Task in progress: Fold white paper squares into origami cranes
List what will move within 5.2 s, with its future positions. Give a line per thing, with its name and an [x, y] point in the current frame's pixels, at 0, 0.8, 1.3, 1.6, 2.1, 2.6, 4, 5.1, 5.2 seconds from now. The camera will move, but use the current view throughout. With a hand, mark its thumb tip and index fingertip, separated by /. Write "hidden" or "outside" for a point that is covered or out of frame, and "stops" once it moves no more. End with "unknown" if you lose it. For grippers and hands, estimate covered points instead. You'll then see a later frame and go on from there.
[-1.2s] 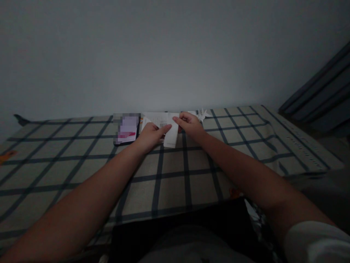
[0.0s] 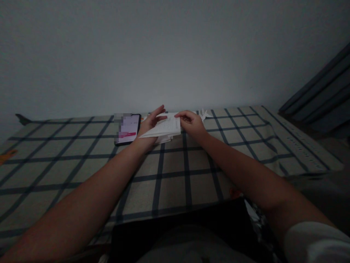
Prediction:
folded white printed paper sheet: [167, 127] [168, 129] [167, 129] [171, 133] [173, 137] [173, 137] [171, 134] [171, 117] [171, 118]
left hand: [168, 122]/[164, 109] [169, 122]/[162, 118] [165, 117]/[160, 108] [166, 119]/[163, 117] [167, 120]/[166, 120] [168, 119]/[164, 123] [166, 119]/[164, 121] [177, 138]/[177, 134] [175, 134]/[173, 125]
right hand: [179, 120]/[174, 117] [172, 121]/[174, 123] [171, 125]/[171, 127] [173, 122]/[173, 128] [171, 126]/[173, 131] [170, 127]/[173, 131] [173, 124]/[175, 125] [176, 113]/[179, 122] [177, 112]/[179, 121]

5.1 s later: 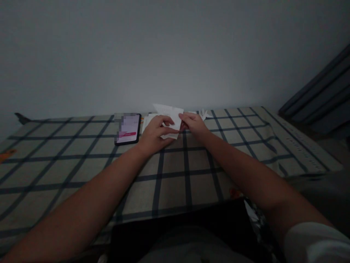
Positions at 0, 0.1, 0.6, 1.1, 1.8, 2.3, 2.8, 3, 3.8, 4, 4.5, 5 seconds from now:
folded white printed paper sheet: [171, 118] [172, 118] [169, 118] [170, 124] [171, 125] [171, 124] [171, 126] [169, 124] [164, 122] stops
left hand: [177, 139]/[178, 134] [176, 134]/[174, 125] [173, 125]/[165, 131] [172, 122]/[168, 127] [176, 129]/[174, 141] [173, 126]/[169, 139] [175, 128]/[171, 137] [172, 128]/[168, 134] unknown
right hand: [176, 113]/[180, 123] [178, 112]/[179, 121] [176, 114]/[178, 121] [175, 121]/[175, 124] [177, 119]/[174, 121] [177, 117]/[174, 118] [175, 119]/[176, 121] [174, 122]/[175, 122] [173, 127]/[175, 128] [173, 130]/[174, 130] [174, 129]/[175, 130] [180, 120]/[179, 119]

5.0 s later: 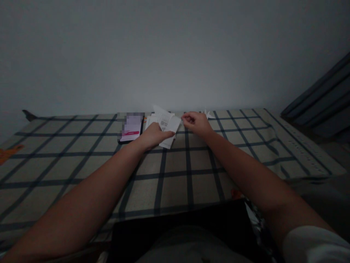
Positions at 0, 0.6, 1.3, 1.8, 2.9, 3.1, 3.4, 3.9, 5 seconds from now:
folded white printed paper sheet: [167, 123] [167, 123] [162, 119] [160, 117] [152, 115] [153, 115] [163, 111] [173, 133] [174, 147]
left hand: [174, 134]/[172, 133] [175, 134]/[174, 131] [176, 123]/[173, 119] [174, 122]/[171, 122] [165, 113]/[161, 113] [167, 115]/[165, 114] [174, 124]/[173, 119] [176, 124]/[179, 123] [175, 126]/[173, 128]
right hand: [183, 120]/[182, 120] [181, 123]/[181, 124] [175, 125]/[177, 127] [173, 125]/[174, 126] [176, 125]/[178, 127] [172, 126]/[174, 127] [182, 114]/[184, 115] [183, 120]/[179, 115] [175, 126]/[174, 126]

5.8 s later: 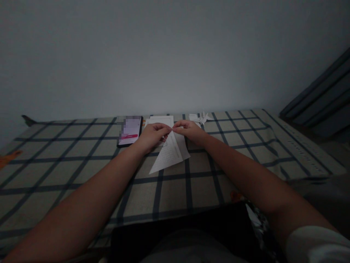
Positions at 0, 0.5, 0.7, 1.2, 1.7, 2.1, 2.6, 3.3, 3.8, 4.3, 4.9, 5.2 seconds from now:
folded white printed paper sheet: [172, 150] [170, 150] [171, 149] [166, 147] [166, 147] [166, 146] [168, 145] [170, 144] [172, 142] stops

